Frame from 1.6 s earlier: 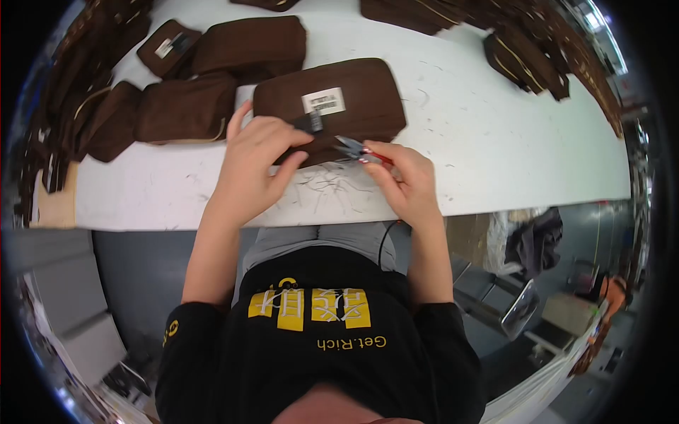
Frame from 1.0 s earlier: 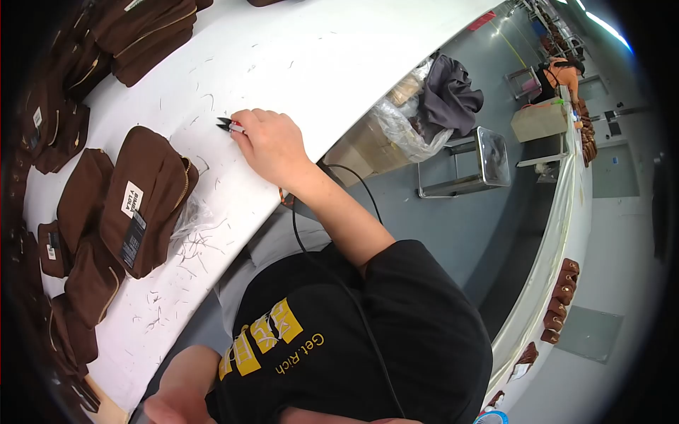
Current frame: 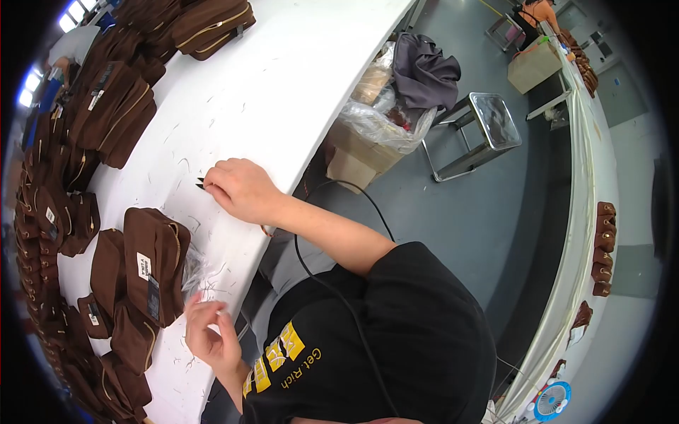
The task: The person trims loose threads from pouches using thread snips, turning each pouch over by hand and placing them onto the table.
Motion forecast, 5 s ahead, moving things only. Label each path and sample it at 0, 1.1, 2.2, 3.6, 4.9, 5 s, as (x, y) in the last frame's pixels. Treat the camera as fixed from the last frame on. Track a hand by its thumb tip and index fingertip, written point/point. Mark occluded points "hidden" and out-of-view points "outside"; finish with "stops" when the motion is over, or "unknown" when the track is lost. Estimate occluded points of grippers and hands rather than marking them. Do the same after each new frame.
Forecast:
brown zippered pouch with white label and black tag: (155, 265) (155, 265) (152, 250) stops
red-handled thread snips: (204, 184) (202, 181) (172, 213) (174, 196) (177, 145) (178, 130)
left hand: (226, 315)/(216, 306) (180, 319)/(153, 330) (156, 291)/(155, 296) (120, 301)/(118, 296) (121, 294)/(111, 291) (118, 301)/(109, 299)
right hand: (212, 188)/(213, 186) (214, 192)/(212, 189) (169, 225)/(165, 210) (170, 212)/(178, 207) (170, 154)/(184, 159) (172, 140)/(177, 152)

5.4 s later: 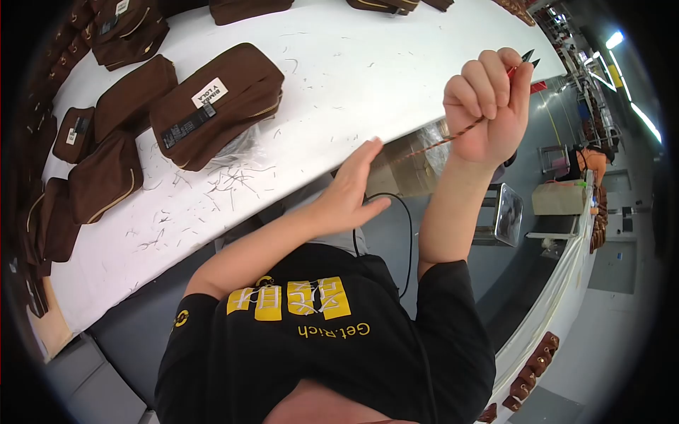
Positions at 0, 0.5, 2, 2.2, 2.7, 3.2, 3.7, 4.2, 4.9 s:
red-handled thread snips: (519, 67) (558, 188) (399, 212) (400, 205) (404, 207) (409, 210) (404, 201) (457, 230) (509, 227)
orange braided tether cord: (446, 139) (426, 203) (390, 216) (393, 205) (395, 219) (398, 207) (386, 191) (417, 231) (418, 233)
left hand: (382, 193)/(385, 157) (336, 217)/(334, 214) (381, 227)/(378, 224) (387, 220)/(387, 214) (391, 226)/(390, 223) (388, 216)/(386, 215) (399, 225)/(391, 223) (384, 238)/(382, 234) (338, 234)/(339, 231)
right hand: (529, 65)/(522, 64) (566, 185)/(558, 190) (404, 203)/(400, 201) (402, 198)/(399, 196) (393, 207)/(394, 207) (402, 200)/(399, 202) (410, 190)/(407, 188) (463, 223)/(464, 228) (523, 223)/(517, 217)

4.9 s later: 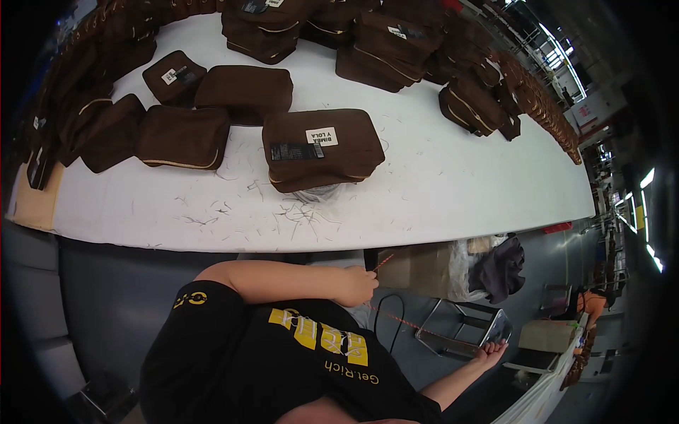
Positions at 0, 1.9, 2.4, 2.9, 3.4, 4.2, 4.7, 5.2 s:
red-handled thread snips: (494, 346) (433, 188) stops
left hand: (356, 299)/(357, 297) (395, 390)/(331, 365) (453, 359)/(387, 392) (402, 369)/(336, 373) (296, 376)/(257, 353) outside/(182, 398) (188, 267)/(335, 213) (388, 259)/(457, 269)
right hand: (507, 345)/(505, 338) (418, 189)/(411, 184) stops

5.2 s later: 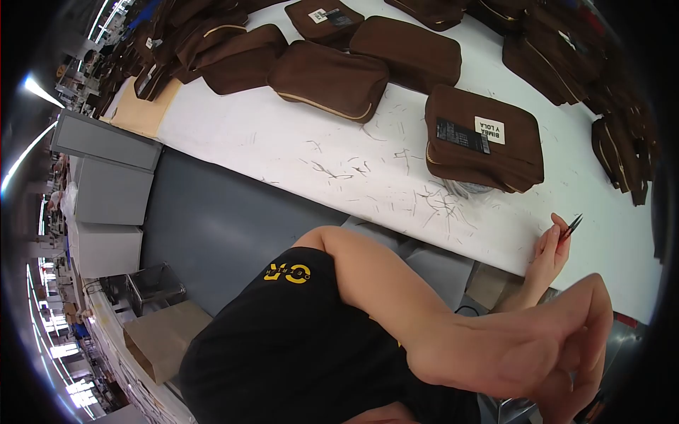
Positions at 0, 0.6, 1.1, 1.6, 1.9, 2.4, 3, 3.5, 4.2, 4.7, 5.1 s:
red-handled thread snips: (569, 230) (564, 224) (559, 219) (554, 219) (553, 215) (551, 216) (535, 191) (543, 188) (531, 191) (532, 200) (528, 205)
left hand: (578, 370)/(594, 382) (438, 100)/(453, 97) (421, 124)/(437, 116) (451, 99)/(449, 98) (400, 116)/(403, 104) (471, 141)/(471, 134) (466, 167)/(468, 152) (462, 155)/(454, 151) (468, 176)/(463, 174) (453, 183)/(449, 176) (464, 194)/(458, 181)
right hand: (556, 225)/(552, 215) (553, 225)/(558, 213) (550, 224)/(554, 213) (549, 223)/(550, 213) (547, 222)/(550, 212) (544, 221)/(548, 214) (528, 188)/(532, 183) (523, 184)/(524, 188) (522, 183)/(524, 190) (519, 194)/(525, 194) (515, 197)/(520, 193)

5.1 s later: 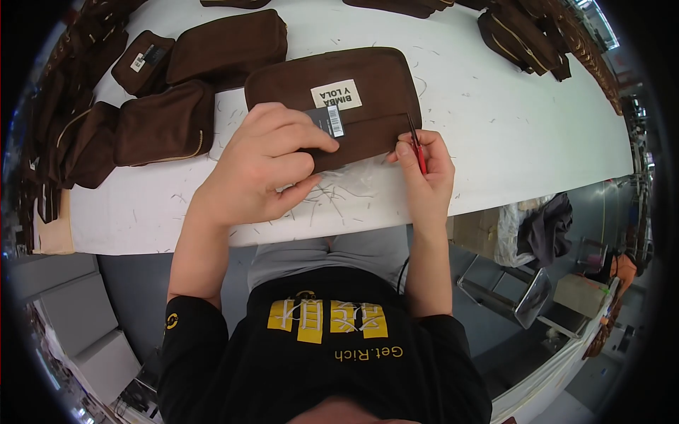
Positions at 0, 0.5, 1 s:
red-handled thread snips: (417, 146) (398, 172) (393, 172)
left hand: (319, 183)/(297, 179) (324, 173)/(343, 165) (326, 171)/(341, 164)
right hand: (397, 145)/(401, 138) (391, 180)/(401, 161) (385, 181)/(398, 160)

